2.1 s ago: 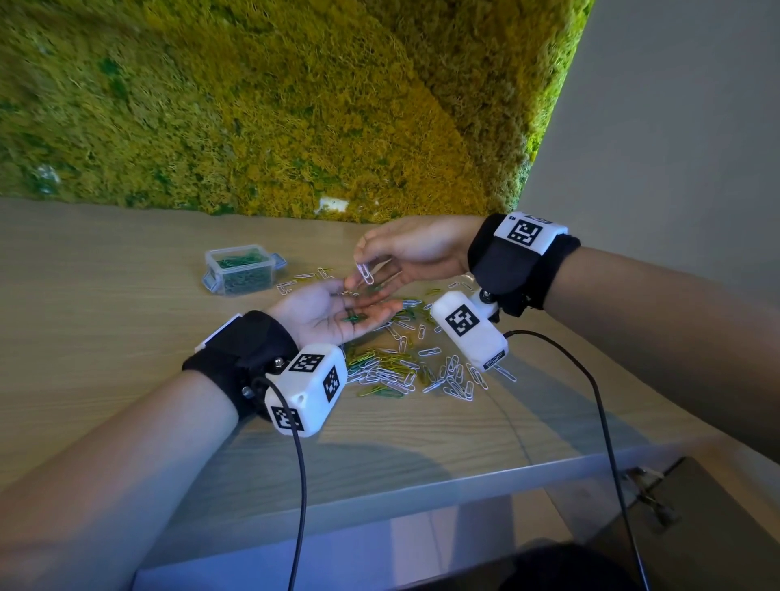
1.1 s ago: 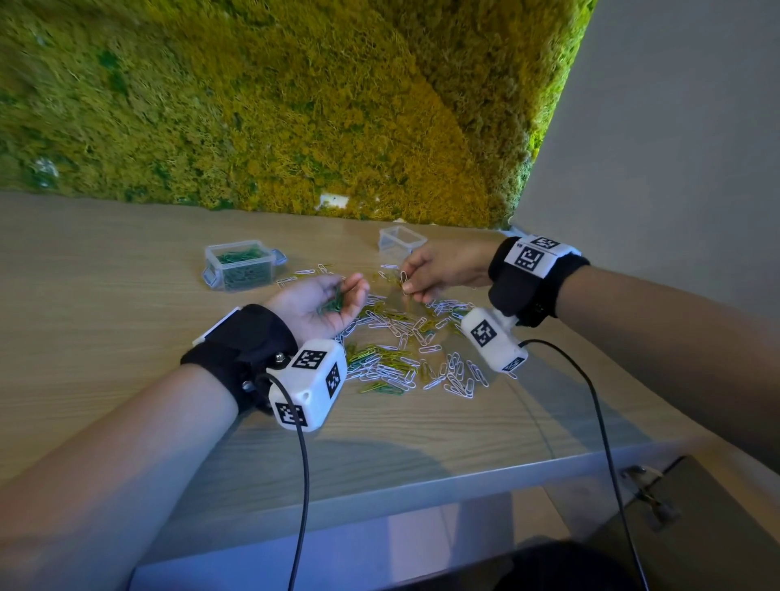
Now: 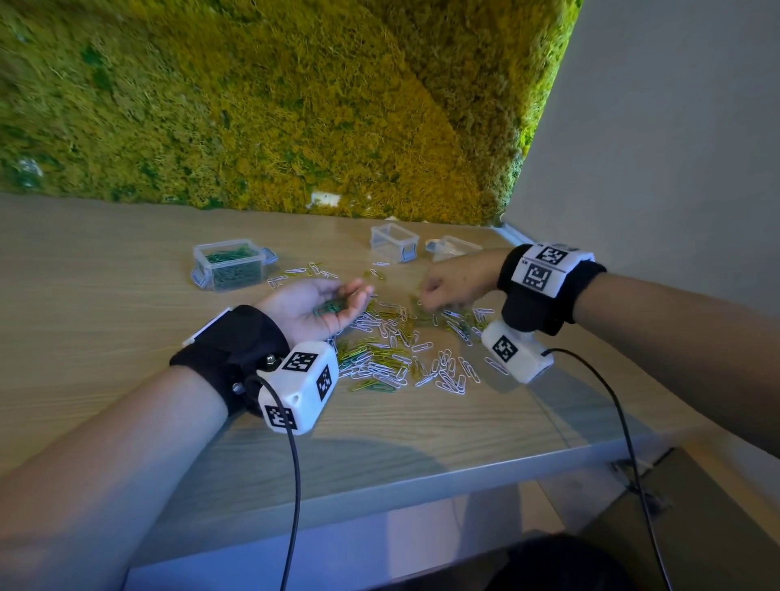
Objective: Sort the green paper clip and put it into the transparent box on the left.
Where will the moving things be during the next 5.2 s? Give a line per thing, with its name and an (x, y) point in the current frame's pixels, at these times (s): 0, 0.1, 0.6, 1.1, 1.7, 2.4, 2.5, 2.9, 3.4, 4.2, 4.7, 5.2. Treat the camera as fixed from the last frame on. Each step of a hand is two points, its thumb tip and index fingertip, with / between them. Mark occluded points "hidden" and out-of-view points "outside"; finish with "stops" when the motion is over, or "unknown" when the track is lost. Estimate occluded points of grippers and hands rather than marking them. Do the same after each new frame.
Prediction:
bunch of green paper clips: (333, 305) (346, 314) (328, 304) (343, 308) (342, 308) (341, 309) (350, 314) hidden hidden (332, 301) (316, 298) (301, 295)
left hand: (347, 280)/(368, 282) (356, 281)/(385, 296) (348, 284)/(362, 285) (353, 284)/(377, 289) (349, 284)/(361, 285) (355, 282)/(375, 285) (363, 281)/(394, 295) (358, 286)/(359, 288) (349, 285)/(352, 288) (338, 270)/(366, 280) (299, 266)/(299, 267) (307, 270)/(332, 267)
right hand: (422, 303)/(442, 307) (405, 283)/(422, 286) (390, 318)/(395, 315) (402, 287)/(395, 287) (470, 302)/(468, 304) (454, 303)/(446, 300) (427, 276)/(420, 274) (453, 311)/(448, 303) (467, 287)/(466, 293) (429, 265)/(434, 276) (349, 326)/(343, 306) (413, 275)/(402, 282)

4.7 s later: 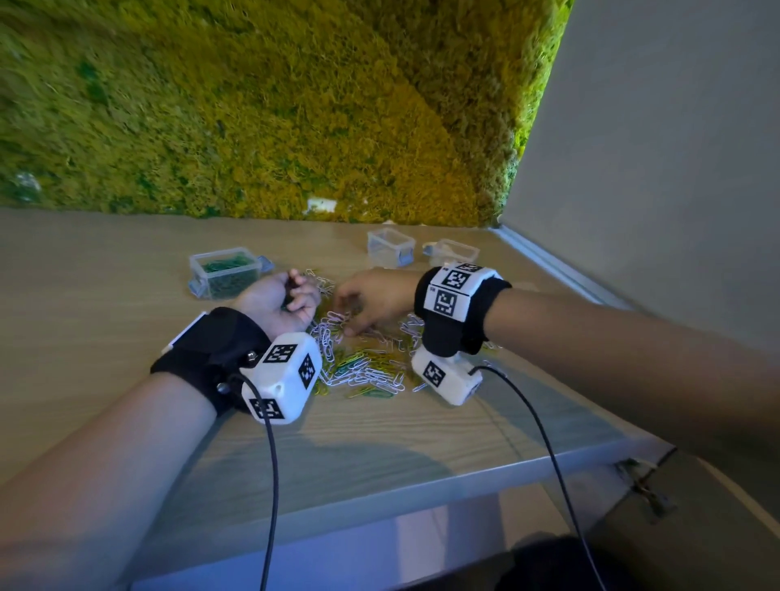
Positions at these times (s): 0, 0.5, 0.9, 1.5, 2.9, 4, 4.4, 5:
bunch of green paper clips: (313, 305) (297, 302) (305, 304) (319, 308) (327, 312) (336, 312) (320, 307) (295, 299)
left hand: (295, 273)/(295, 275) (303, 277)/(327, 273) (312, 271)/(334, 276) (336, 281)/(361, 288) (362, 291)/(369, 292) (343, 284)/(370, 295) (318, 280)/(321, 276) (321, 274)/(333, 287)
right hand: (346, 332)/(340, 312) (409, 279)/(399, 287) (379, 324)/(388, 326) (373, 271)/(375, 274) (378, 304)/(379, 318) (353, 277)/(353, 273) (376, 400)/(381, 386) (337, 269)/(337, 263)

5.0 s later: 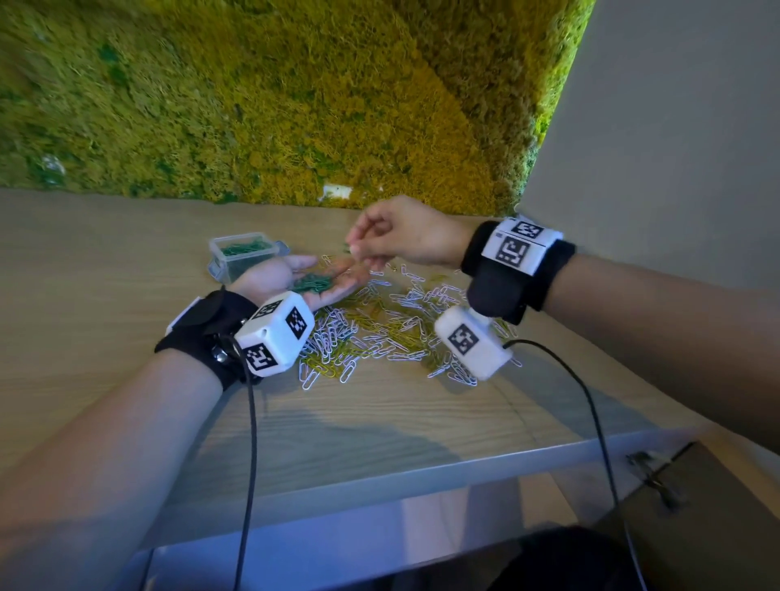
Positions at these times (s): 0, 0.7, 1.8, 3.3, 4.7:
bunch of green paper clips: (312, 284) (292, 284) (307, 286) hidden (319, 280)
left hand: (338, 259)/(349, 273) (310, 267)/(328, 255) (320, 266)/(328, 262) (371, 270)/(378, 287) (335, 246)/(353, 266)
right hand: (354, 255)/(354, 248) (401, 277)/(384, 282) (380, 298)/(390, 301) (379, 265)/(372, 262) (420, 306)/(432, 308)

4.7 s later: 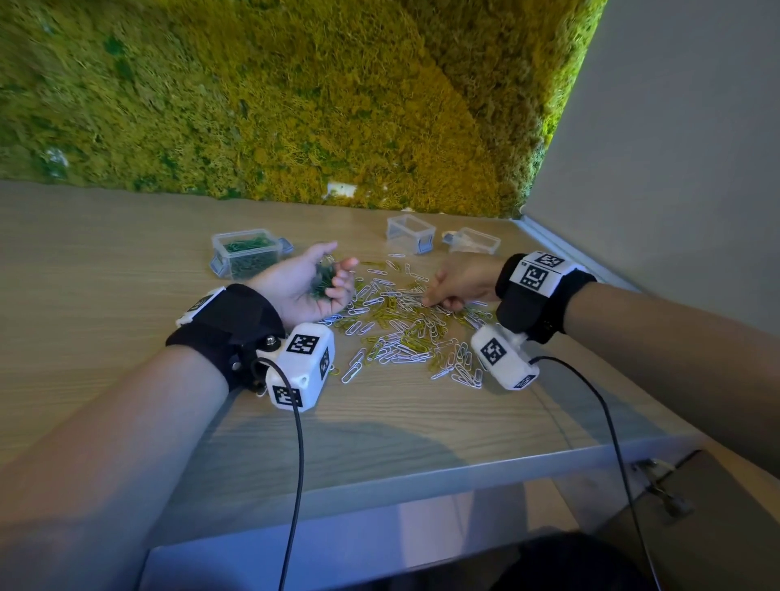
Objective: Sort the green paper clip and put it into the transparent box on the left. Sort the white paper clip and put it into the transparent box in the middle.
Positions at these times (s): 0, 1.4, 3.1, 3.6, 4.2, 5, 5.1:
bunch of green paper clips: (323, 278) (300, 255) (249, 244) stops
pile of white and yellow paper clips: (400, 323) (400, 323) (400, 323) (400, 323) (391, 318) (392, 303) (392, 303)
left hand: (340, 244)/(357, 264) (272, 151)/(345, 200) (293, 328)/(312, 301) unknown
right hand: (424, 306)/(436, 308) (294, 224)/(288, 226) (362, 310)/(353, 305) (515, 375)/(490, 329) (407, 376)/(426, 358) (463, 313)/(480, 315) (452, 308)/(453, 299)

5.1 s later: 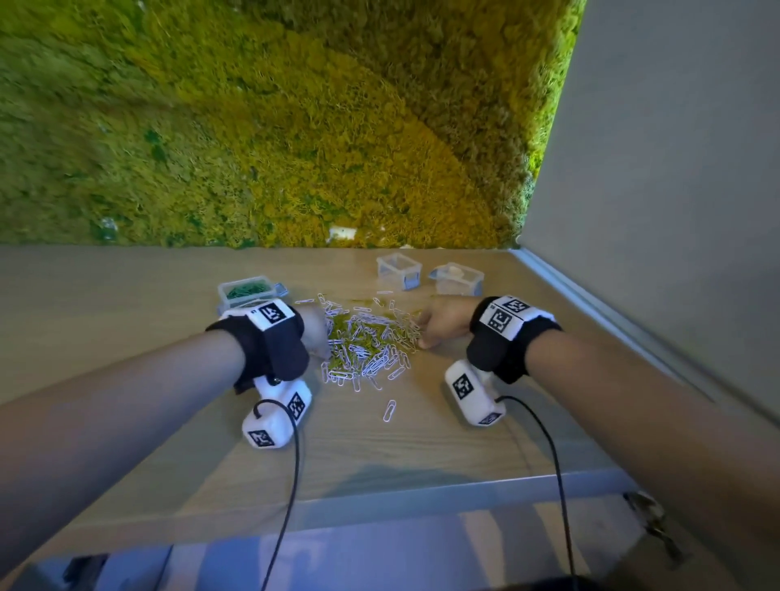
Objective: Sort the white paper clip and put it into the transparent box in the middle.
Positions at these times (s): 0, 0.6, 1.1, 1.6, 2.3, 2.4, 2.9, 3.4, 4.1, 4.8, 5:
pile of white and yellow paper clips: (366, 339) (372, 337) (365, 330) (369, 322) (366, 325) (366, 326) (366, 331) (364, 340) (371, 335) (380, 345) (380, 345)
left hand: (329, 352)/(315, 347) (383, 382)/(344, 354) (309, 357)/(292, 340) (373, 349)/(370, 312) (352, 310)/(361, 304) (353, 311)/(363, 303) (350, 301)/(361, 288) (349, 296)/(363, 281) (355, 296)/(366, 280) (347, 309)/(371, 288) (349, 309)/(371, 283)
right hand: (422, 341)/(428, 333) (378, 391)/(394, 377) (479, 358)/(496, 350) (377, 339)/(373, 312) (375, 308)/(374, 309) (374, 308)/(373, 305) (382, 299)/(375, 295) (376, 333)/(371, 322) (384, 299)/(377, 298) (387, 278)/(380, 289) (369, 308)/(366, 302)

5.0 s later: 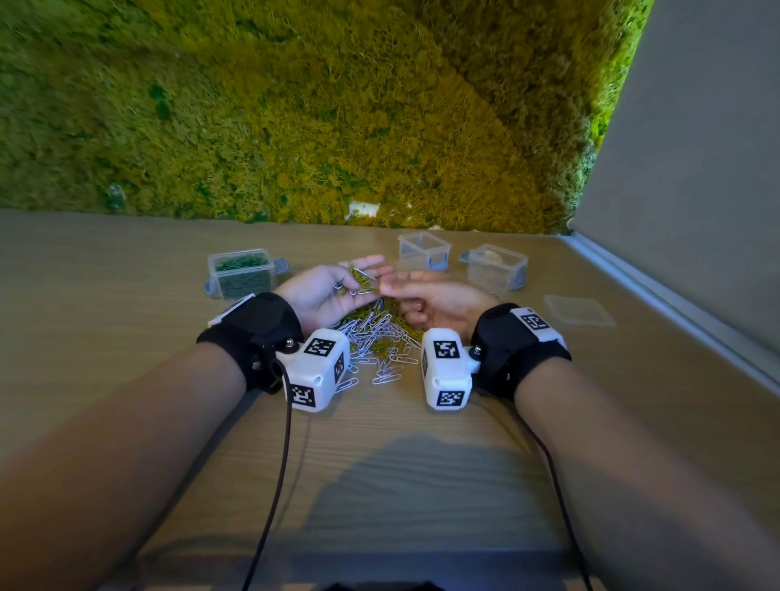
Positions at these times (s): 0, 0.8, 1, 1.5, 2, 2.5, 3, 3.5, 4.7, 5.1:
white paper clip: hidden hidden hidden (364, 295) (400, 256) (395, 270) (399, 260) (386, 263) (421, 255) hidden
yellow paper clip: hidden hidden hidden (383, 281) (392, 273) (394, 277) (389, 272) (383, 271) (387, 265) hidden
left hand: (357, 290)/(386, 261) (358, 280)/(383, 245) (350, 263)/(366, 263) (375, 261)/(407, 284) (377, 275)/(390, 272) (376, 279)/(386, 270) (373, 279)/(386, 266) (370, 273)/(379, 266) (366, 268)/(379, 267) (361, 266)/(374, 276)
right hand: (381, 291)/(379, 284) (403, 263)/(400, 267) (387, 298)/(388, 293) (378, 239)/(378, 252) (405, 243)/(408, 253) (393, 262)/(401, 269) (408, 250)/(410, 257) (393, 255)/(392, 257) (401, 257)/(400, 261) (407, 261)/(406, 272)

